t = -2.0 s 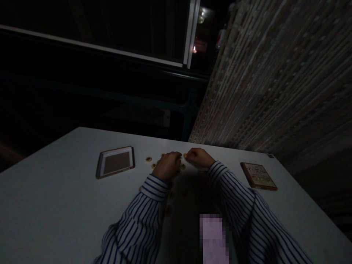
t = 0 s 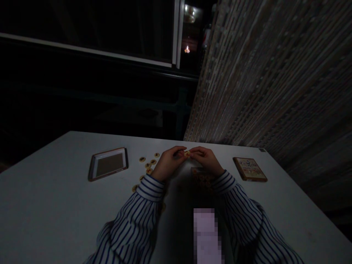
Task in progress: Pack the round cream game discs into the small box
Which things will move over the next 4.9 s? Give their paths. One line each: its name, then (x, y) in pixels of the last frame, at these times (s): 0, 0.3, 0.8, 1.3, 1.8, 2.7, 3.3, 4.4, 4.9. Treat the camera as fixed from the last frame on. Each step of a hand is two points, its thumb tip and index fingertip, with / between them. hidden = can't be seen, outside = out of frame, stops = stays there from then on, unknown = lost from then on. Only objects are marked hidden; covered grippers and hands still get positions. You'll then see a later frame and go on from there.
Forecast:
round cream game disc with red character: (187, 153) (190, 154) (196, 158) (198, 158) (199, 162) (200, 162) (200, 163) hidden hidden
left hand: (187, 156)/(187, 149) (190, 157)/(188, 152) (196, 159)/(195, 156) (199, 159)/(197, 157) (198, 160)/(198, 161) (199, 162)/(199, 159) (201, 164)/(200, 163) (194, 167)/(194, 166) (194, 170)/(194, 168)
right hand: (190, 155)/(189, 153) (193, 157)/(192, 154) (199, 162)/(196, 157) (201, 163)/(198, 158) (201, 168)/(197, 159) (202, 170)/(199, 161) (201, 169)/(198, 162) (204, 172)/(203, 169) (205, 173)/(206, 173)

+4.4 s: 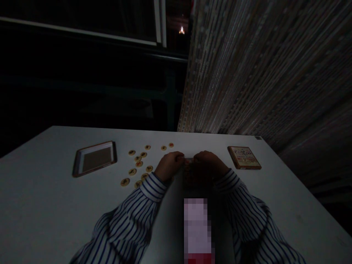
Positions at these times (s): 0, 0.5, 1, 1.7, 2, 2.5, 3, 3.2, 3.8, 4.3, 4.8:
right hand: (196, 163)/(195, 160) (197, 164)/(198, 164) (196, 165)/(198, 165) (195, 166)/(198, 167) (196, 167)/(198, 167) (195, 168)/(198, 167) (196, 168)/(198, 167) (196, 166)/(198, 165) (197, 167)/(198, 166) (197, 167)/(198, 166) (199, 159)/(199, 159)

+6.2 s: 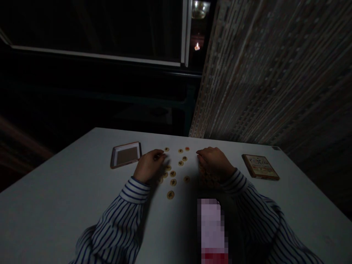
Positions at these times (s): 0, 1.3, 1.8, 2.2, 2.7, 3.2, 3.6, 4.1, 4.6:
round cream game disc with red character: hidden (159, 162) (160, 159) (170, 159) (186, 158) (200, 156) (209, 156) (212, 157) (213, 155)
left hand: (165, 156)/(164, 153) (160, 164)/(158, 160) (162, 161)/(160, 153) (174, 161)/(171, 156) (191, 162)/(187, 157) (205, 159)/(201, 155) (211, 155)/(207, 153) (214, 154)/(214, 154) (214, 155)/(213, 152)
right hand: (199, 157)/(197, 154) (176, 163)/(176, 162) (182, 162)/(181, 159) (193, 161)/(192, 155) (206, 160)/(204, 153) (216, 158)/(213, 153) (219, 159)/(215, 154) (214, 162)/(212, 156) (214, 160)/(211, 154)

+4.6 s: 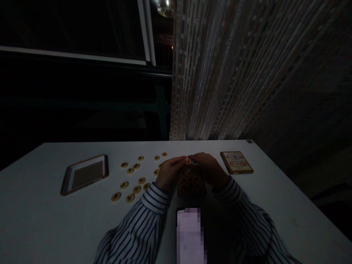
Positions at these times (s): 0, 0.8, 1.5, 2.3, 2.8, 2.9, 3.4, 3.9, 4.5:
left hand: (188, 161)/(188, 158) (180, 160)/(180, 157) (179, 167)/(179, 164) stops
right hand: (189, 166)/(187, 159) (194, 166)/(191, 161) (196, 171)/(195, 167) (194, 170)/(196, 169) (194, 169)/(197, 169) (194, 170)/(197, 169) (197, 171)/(198, 171) stops

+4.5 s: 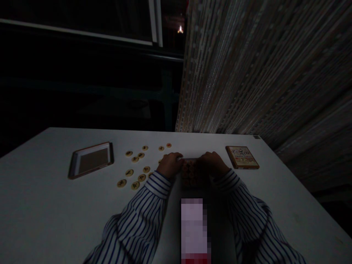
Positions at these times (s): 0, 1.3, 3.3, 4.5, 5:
left hand: (183, 160)/(183, 157) (183, 160)/(184, 157) (176, 156)/(178, 154) (171, 145)/(168, 147) (173, 142)/(172, 141)
right hand: (200, 163)/(201, 164) (201, 164)/(201, 164) (205, 156)/(205, 156) (193, 149)/(193, 149) (194, 149)/(192, 147)

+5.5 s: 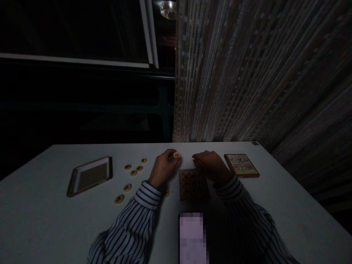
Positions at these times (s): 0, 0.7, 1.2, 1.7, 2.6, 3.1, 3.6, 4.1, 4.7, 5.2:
round cream game disc with red character: (176, 155) (191, 161) (191, 162) (192, 163) (197, 162) (196, 162) (197, 163) (196, 163) (201, 167) hidden
left hand: (179, 157)/(178, 153) (196, 164)/(191, 160) (197, 164)/(192, 162) (194, 162)/(191, 162) (195, 162)/(195, 164) (196, 164)/(195, 162) (197, 165)/(196, 164) (198, 164)/(197, 163) (186, 167)/(187, 162) (183, 169)/(184, 164)
right hand: (195, 161)/(193, 158) (204, 163)/(200, 160) (202, 165)/(198, 163) (201, 166)/(197, 163) (200, 164)/(196, 163) (200, 165)/(195, 162) (199, 164)/(195, 163) (197, 170)/(194, 163) (203, 170)/(201, 166) (203, 172)/(202, 170)

